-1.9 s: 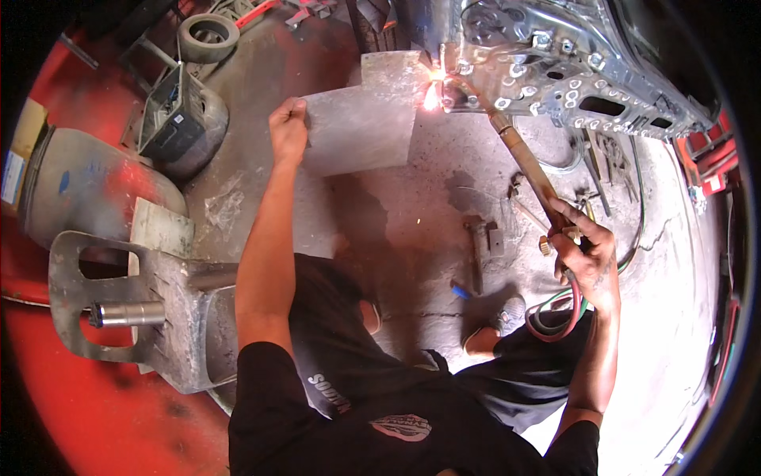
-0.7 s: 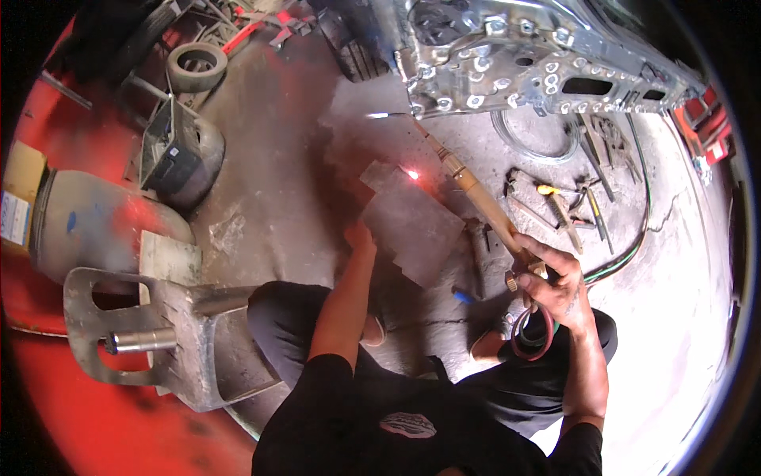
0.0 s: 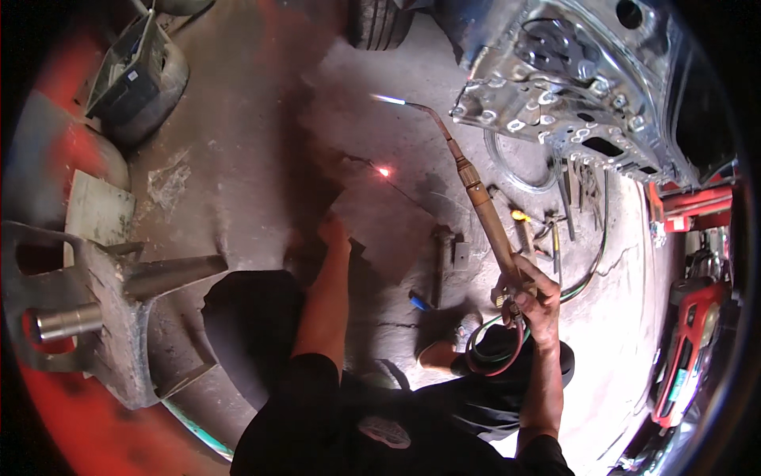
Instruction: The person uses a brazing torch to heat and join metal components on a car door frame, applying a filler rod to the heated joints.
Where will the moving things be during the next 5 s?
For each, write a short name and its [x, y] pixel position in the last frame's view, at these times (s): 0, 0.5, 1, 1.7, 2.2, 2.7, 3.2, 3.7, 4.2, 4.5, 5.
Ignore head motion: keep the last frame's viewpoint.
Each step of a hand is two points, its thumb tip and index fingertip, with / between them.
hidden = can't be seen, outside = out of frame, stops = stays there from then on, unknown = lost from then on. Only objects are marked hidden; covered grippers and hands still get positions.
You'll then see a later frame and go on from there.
brass gas brazing torch: [485, 212] [472, 202] [496, 220] [509, 236] [517, 221] [501, 223] [495, 225] [509, 210] stops
notched sheet metal plate: [383, 224] [388, 197] [380, 198] stops
left hand: [334, 211]/[338, 212] [349, 194]/[347, 194] [430, 207]/[432, 198] [506, 256]/[505, 242] [519, 238]/[516, 220] [503, 237]/[495, 215] [496, 246]/[485, 220] [518, 232]/[510, 220] [512, 225]/[510, 213] stops
right hand: [515, 298]/[513, 256] [500, 285]/[501, 245] [512, 313]/[518, 271] [518, 326]/[524, 280] [539, 302]/[526, 261] [525, 295]/[511, 255] [512, 298]/[501, 261] [535, 284]/[506, 246] [522, 281]/[504, 244] [517, 279]/[507, 241] [515, 281]/[507, 241]

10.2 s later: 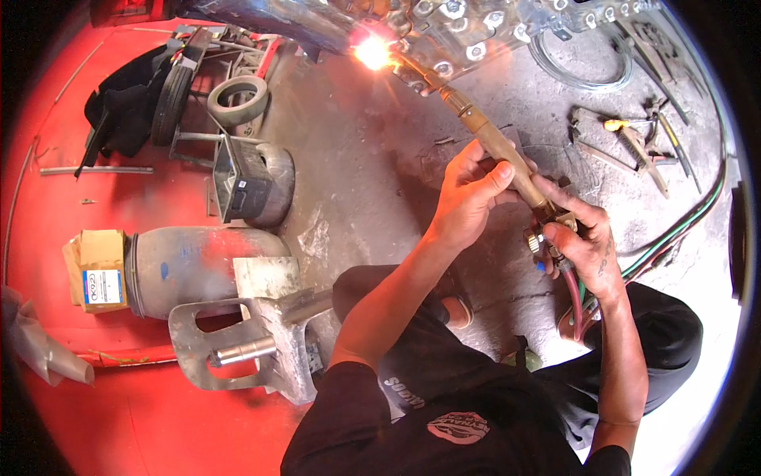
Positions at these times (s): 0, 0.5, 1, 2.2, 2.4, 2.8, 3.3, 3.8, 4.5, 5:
brass gas brazing torch: [496, 144] [496, 145] [497, 145] [491, 163] [499, 162] [491, 187] [500, 173] [489, 171] [486, 183] [494, 191]
left hand: [504, 163]/[514, 144] [504, 163]/[513, 144] [504, 165]/[513, 146] [502, 181]/[511, 165] [454, 166]/[475, 155] [406, 189]/[420, 183] [474, 294]/[482, 271] [479, 275]/[478, 260] [495, 219]/[509, 203] [502, 220]/[518, 211]
right hand: [544, 231]/[536, 181] [545, 232]/[536, 181] [545, 234]/[535, 182] [542, 249]/[534, 202] [546, 250]/[541, 196] [543, 270]/[539, 215] [549, 262]/[547, 208] [537, 258]/[536, 204] [535, 283]/[535, 224] [540, 291]/[541, 237]

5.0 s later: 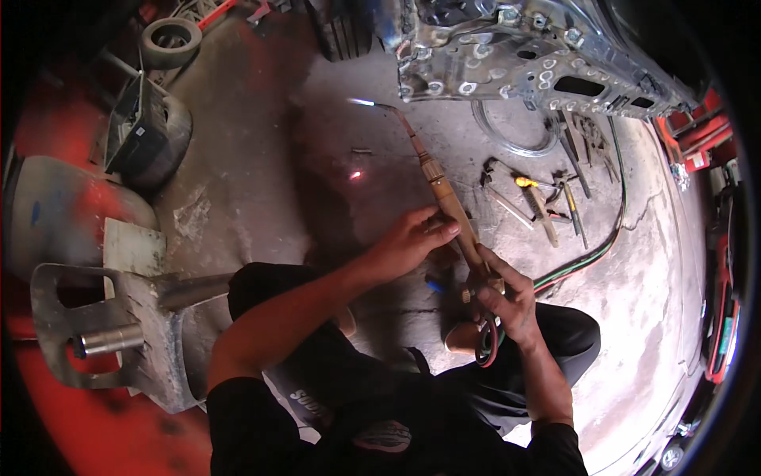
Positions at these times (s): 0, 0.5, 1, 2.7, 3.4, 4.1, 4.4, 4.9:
brass gas brazing torch: [448, 202] [466, 195] [472, 182] [499, 168] [495, 185] [493, 199] [492, 192] [491, 190]
left hand: [458, 227]/[462, 224] [475, 220]/[479, 206] [479, 213]/[485, 187] [460, 321]/[461, 298] [471, 252]/[468, 238] [500, 224]/[503, 212] [496, 193]/[497, 179] [497, 192]/[490, 179]
right hand: [477, 294]/[479, 250] [490, 294]/[495, 246] [505, 277]/[502, 231] [559, 243]/[537, 206] [545, 263]/[530, 223] [534, 286]/[524, 241] [531, 274]/[517, 231] [524, 272]/[516, 230]

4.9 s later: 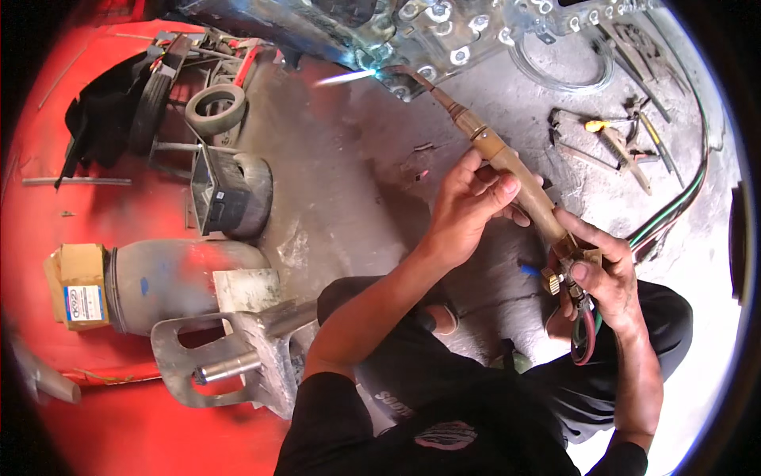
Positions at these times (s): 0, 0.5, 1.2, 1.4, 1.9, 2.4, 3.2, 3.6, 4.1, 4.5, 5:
brass gas brazing torch: [511, 173] [512, 214] [676, 179] [704, 182] [712, 195] [710, 182] [705, 189] [662, 171] [654, 185] [665, 175] [668, 180]
yellow-handled screwdriver: [605, 124] [605, 124] [605, 124] [605, 124] [603, 127] [606, 138] [548, 215] [534, 261] [539, 262] [551, 269] [555, 272]
left hand: [513, 177]/[515, 156] [516, 276]/[520, 264] [541, 260]/[536, 255] [548, 253]/[544, 248] [587, 152]/[591, 131] [583, 159]/[592, 144] [529, 233]/[529, 227] [523, 279]/[523, 267] [527, 281]/[529, 267] [540, 265]/[541, 257] [560, 182]/[551, 167]
right hand: [571, 267]/[560, 211] [541, 290]/[533, 240] [684, 222]/[682, 197] [713, 220]/[711, 200] [723, 230]/[720, 228] [722, 222]/[717, 224] [714, 233]/[712, 208] [682, 218]/[674, 187] [670, 220]/[664, 196] [682, 228]/[682, 200] [682, 220]/[681, 210]

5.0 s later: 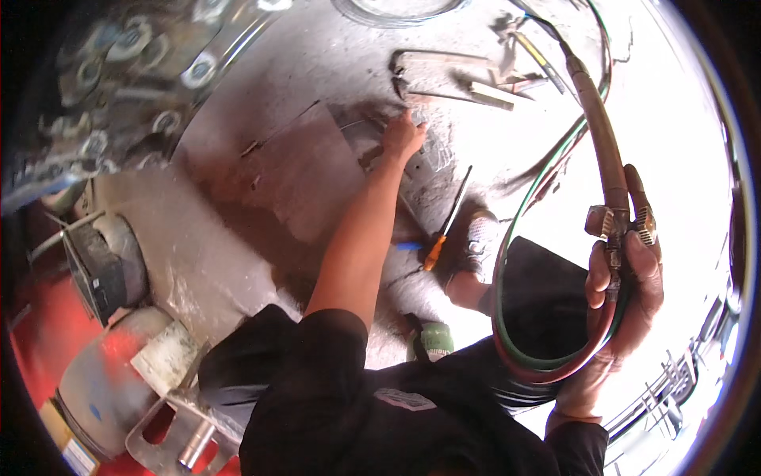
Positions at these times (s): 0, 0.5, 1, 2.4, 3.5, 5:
brass gas brazing torch: [603, 143] [607, 138] [493, 186] [337, 237] [347, 223] [344, 225]
small coil of filler wire: [398, 125] [406, 121] [324, 264] [147, 239] [158, 239] [161, 237]
left hand: [425, 126]/[409, 110] [422, 128]/[420, 132] [332, 235]/[336, 225] [108, 213]/[109, 195] [97, 188]/[99, 169] [96, 176]/[102, 159]
right hand: [637, 226]/[622, 179] [635, 228]/[614, 169] [543, 278]/[528, 199] [401, 337]/[414, 234] [406, 310]/[413, 220] [402, 308]/[407, 226]

